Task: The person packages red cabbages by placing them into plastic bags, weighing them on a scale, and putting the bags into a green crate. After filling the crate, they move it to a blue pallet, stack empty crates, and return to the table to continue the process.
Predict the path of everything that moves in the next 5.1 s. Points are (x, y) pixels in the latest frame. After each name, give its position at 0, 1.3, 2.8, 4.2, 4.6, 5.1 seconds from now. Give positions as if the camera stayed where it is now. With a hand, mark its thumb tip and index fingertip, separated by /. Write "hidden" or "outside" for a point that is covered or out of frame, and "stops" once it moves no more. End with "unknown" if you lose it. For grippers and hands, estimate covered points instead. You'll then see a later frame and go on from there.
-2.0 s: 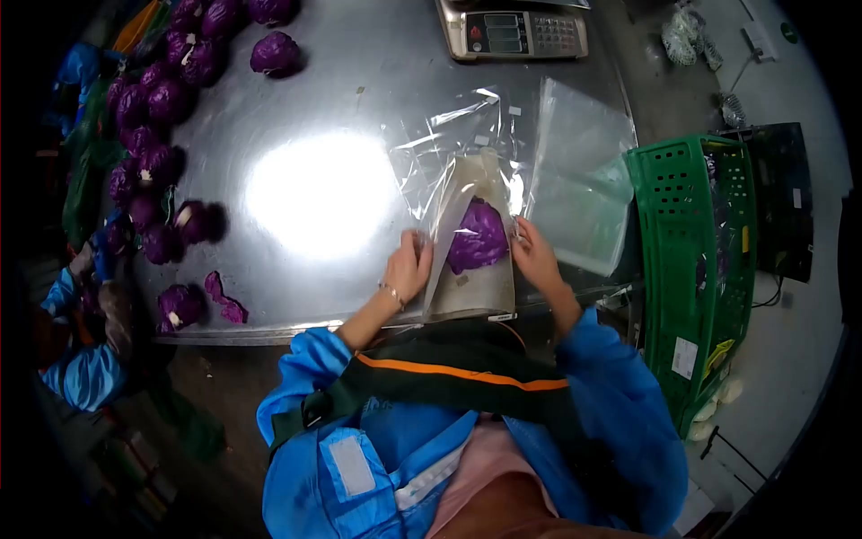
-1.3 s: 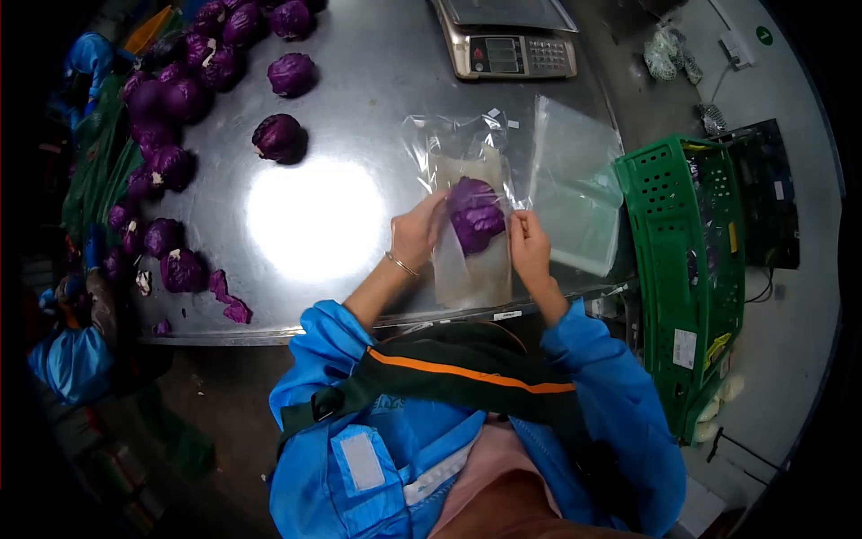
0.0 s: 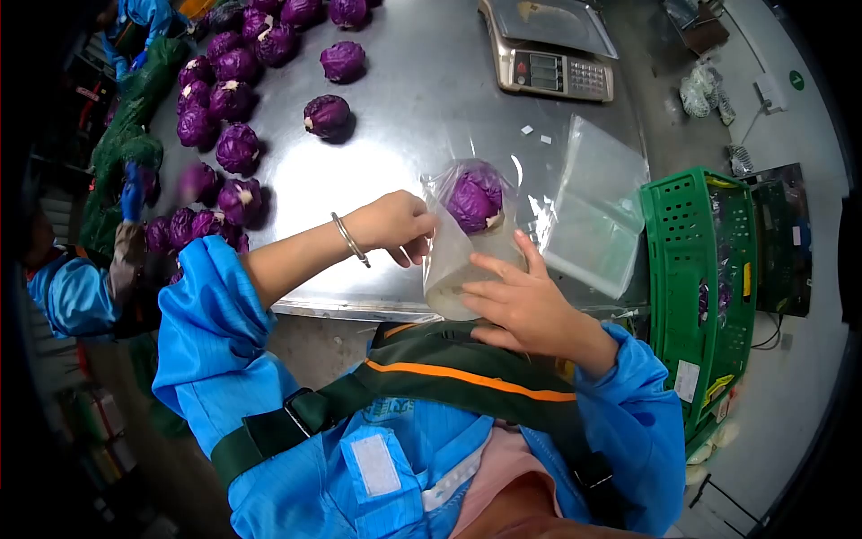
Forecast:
translucent stained plastic sheet: (469, 269) (566, 208) stops
large red cabbage: (473, 198) (467, 240) (467, 240) (467, 240) (458, 255) (458, 274)
clear plastic bag: (471, 209) (454, 263) (470, 282) (459, 285) (456, 269) (456, 274)
left hand: (437, 222)/(424, 240) (416, 326)/(400, 297) (427, 311)/(406, 293) (379, 333)/(382, 315) (372, 250)/(389, 252) (422, 251)/(414, 265)
right hand: (490, 318)/(469, 305) (428, 332)/(429, 325) (479, 340)/(486, 316) (565, 386)/(566, 370) (552, 251)/(544, 252) (507, 277)/(506, 289)

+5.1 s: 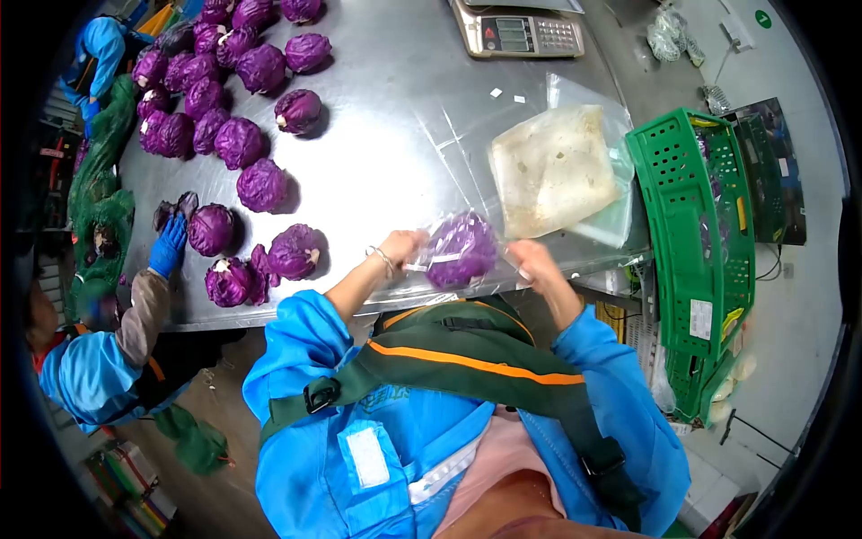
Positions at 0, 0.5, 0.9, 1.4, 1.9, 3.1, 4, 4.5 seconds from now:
translucent stained plastic sheet: (552, 170) (552, 170) (552, 170) (552, 170) (547, 172) (309, 32) (443, 110) (441, 122)
large red cabbage: (461, 249) (456, 254) (727, 250) (716, 273) hidden hidden hidden hidden
clear plastic bag: (461, 249) (473, 246) (744, 253) (719, 269) hidden hidden hidden hidden
left hand: (422, 231)/(417, 248) (447, 235)/(452, 221) (597, 294)/(621, 261) (645, 158)/(630, 145) (505, 176)/(490, 167) (274, 19)/outside (312, 122)/(302, 82) (302, 117)/(277, 97)
right hand: (514, 243)/(515, 255) (511, 262)/(493, 230) (747, 241)/(735, 218) (721, 275)/(720, 279) (618, 191)/(644, 169) outside (516, 147)/(521, 141) (506, 155)/(514, 136)

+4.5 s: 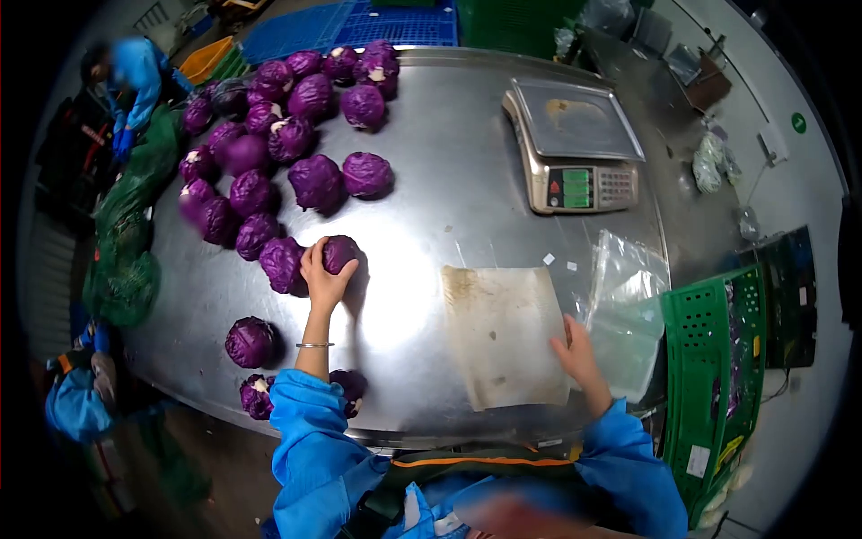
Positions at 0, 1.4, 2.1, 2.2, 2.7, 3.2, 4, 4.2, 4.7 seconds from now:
translucent stained plastic sheet: (506, 337) (509, 337) (515, 327) (515, 327) (515, 327) (523, 328) (566, 421) (568, 421) (536, 357)
small dark red cabbage: (338, 256) (605, 133) (582, 118) (572, 166) (503, 321) (542, 322) (547, 336) (548, 340) (551, 350)
bright red cabbage: (366, 175) (427, 342) (540, 380) (542, 385) (534, 377) (530, 390) (568, 437) (570, 438) (534, 400)
clear plastic bag: hidden hidden hidden hidden (569, 292) (538, 308) (538, 315) (534, 313) (549, 302)
left hand: (359, 269)/(333, 240) (394, 323)/(438, 306) (533, 394)/(536, 355) (530, 394)/(529, 363) (456, 368)/(453, 359) (520, 363)/(502, 339) (533, 364)/(539, 350) (529, 353)/(534, 343) (539, 350)/(529, 340)
right hand: (554, 339)/(563, 317) (551, 353)/(562, 332) (574, 136)/(595, 107) (570, 194)/(583, 143) (572, 338)/(586, 312) (530, 363)/(560, 332) (605, 459)/(580, 428) (600, 462)/(583, 426) (561, 378)/(581, 357)

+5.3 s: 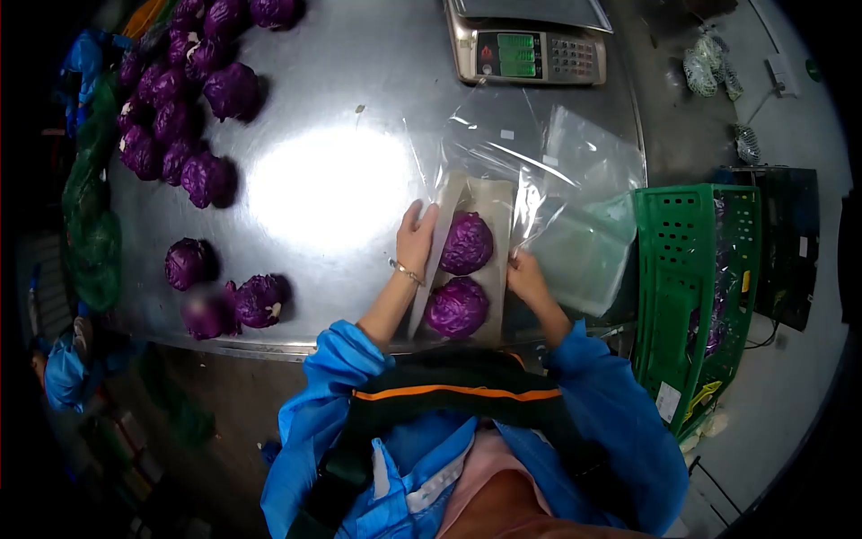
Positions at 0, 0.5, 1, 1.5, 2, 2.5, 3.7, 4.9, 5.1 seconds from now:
translucent stained plastic sheet: (465, 256) (456, 273) (453, 269) (469, 305) (467, 298) (686, 90) (581, 138) stops
small dark red cabbage: (465, 243) (464, 262) (454, 276) hidden hidden hidden (393, 200) stops
bright red cabbage: (457, 307) (457, 320) (458, 314) (445, 279) (410, 278) (458, 250) (420, 248) stops
clear plastic bag: (485, 168) (465, 216) (457, 255) (454, 274) (418, 272) (457, 248) (411, 254) (423, 244) (423, 244)
left hand: (434, 209)/(421, 203) (417, 286)/(413, 274) (413, 316)/(412, 303) (363, 283)/(375, 274) (347, 277)/(357, 273) (424, 259)/(426, 247) (350, 320)/(354, 322) (345, 324)/(350, 326) (349, 300)/(354, 291)
right hand: (502, 253)/(496, 253) (505, 286)/(502, 274) (497, 312)/(497, 302) (535, 308)/(534, 268) (520, 332)/(510, 312) (739, 388)/(756, 378) (367, 352)/(365, 348) (596, 413)/(594, 402) (505, 328)/(500, 309)

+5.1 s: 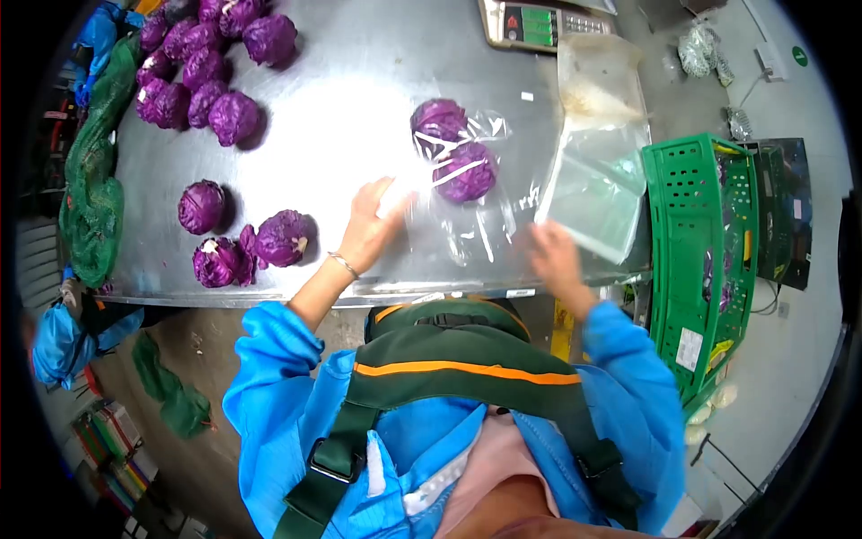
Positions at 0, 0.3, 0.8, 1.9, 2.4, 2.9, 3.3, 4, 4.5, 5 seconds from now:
small dark red cabbage: (439, 127) (438, 138) (427, 258) (454, 205) (437, 246) (407, 216) (409, 197) (495, 205) (474, 228) (513, 218)
bright red cabbage: (463, 171) (473, 162) (465, 278) (514, 221) (479, 242) (448, 253) (453, 248) (536, 239) (517, 266) (571, 222)
clear plastic bag: (465, 175) (470, 162) (457, 267) (484, 218) (469, 238) (431, 234) (440, 232) (517, 227) (496, 252) (558, 217)
left hand: (395, 213)/(402, 202) (397, 144)/(406, 139) (397, 247)/(405, 267) (438, 177)/(441, 181) (437, 208)/(435, 201) (401, 268)/(406, 265) (426, 221)/(429, 218) (472, 246)/(488, 241) (468, 288)/(456, 282) (459, 188)/(460, 183)
right hand: (542, 255)/(539, 231) (550, 190)/(551, 183) (540, 235)/(536, 247) (555, 229)/(535, 210) (519, 217)/(494, 185) (498, 268)/(496, 240) (492, 258)/(485, 230) (577, 261)/(562, 232) (552, 284)/(552, 276) (640, 246)/(651, 241)

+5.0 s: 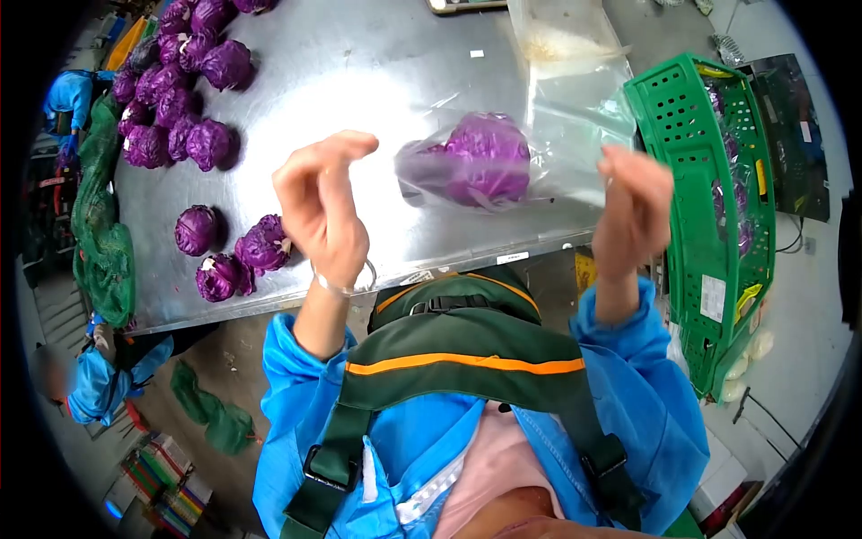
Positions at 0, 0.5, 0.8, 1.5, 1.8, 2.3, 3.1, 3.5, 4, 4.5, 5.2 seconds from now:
small dark red cabbage: (424, 171) (352, 203) (311, 244) (316, 168) (341, 167) (343, 150) (386, 228) (387, 222) (379, 204) (503, 244) (732, 242)
bright red cabbage: (485, 159) (382, 148) (328, 178) (356, 166) (380, 165) (415, 153) (438, 245) (441, 239) (441, 208) (540, 175) (737, 225)
clear plastic bag: (478, 159) (384, 163) (336, 186) (348, 163) (382, 160) (409, 150) (418, 238) (414, 231) (422, 204) (525, 210) (736, 231)
left hand: (336, 154)/(336, 149) (285, 171)/(285, 170) (248, 186)/(246, 175) (272, 159)/(277, 155) (296, 145)/(295, 140) (389, 157)/(383, 122) (382, 254)/(384, 269) (377, 254)/(365, 247) (411, 201)/(419, 180) (493, 179)/(494, 209) (553, 159)/(556, 148)
right hand: (596, 174)/(606, 164) (594, 152)/(646, 109) (425, 119)/(418, 71) (467, 137)/(471, 110) (490, 136)/(483, 125) (506, 137)/(496, 131) (477, 227)/(478, 235) (489, 203)/(479, 184) (461, 168)/(444, 179) (562, 202)/(547, 182) (729, 261)/(742, 244)

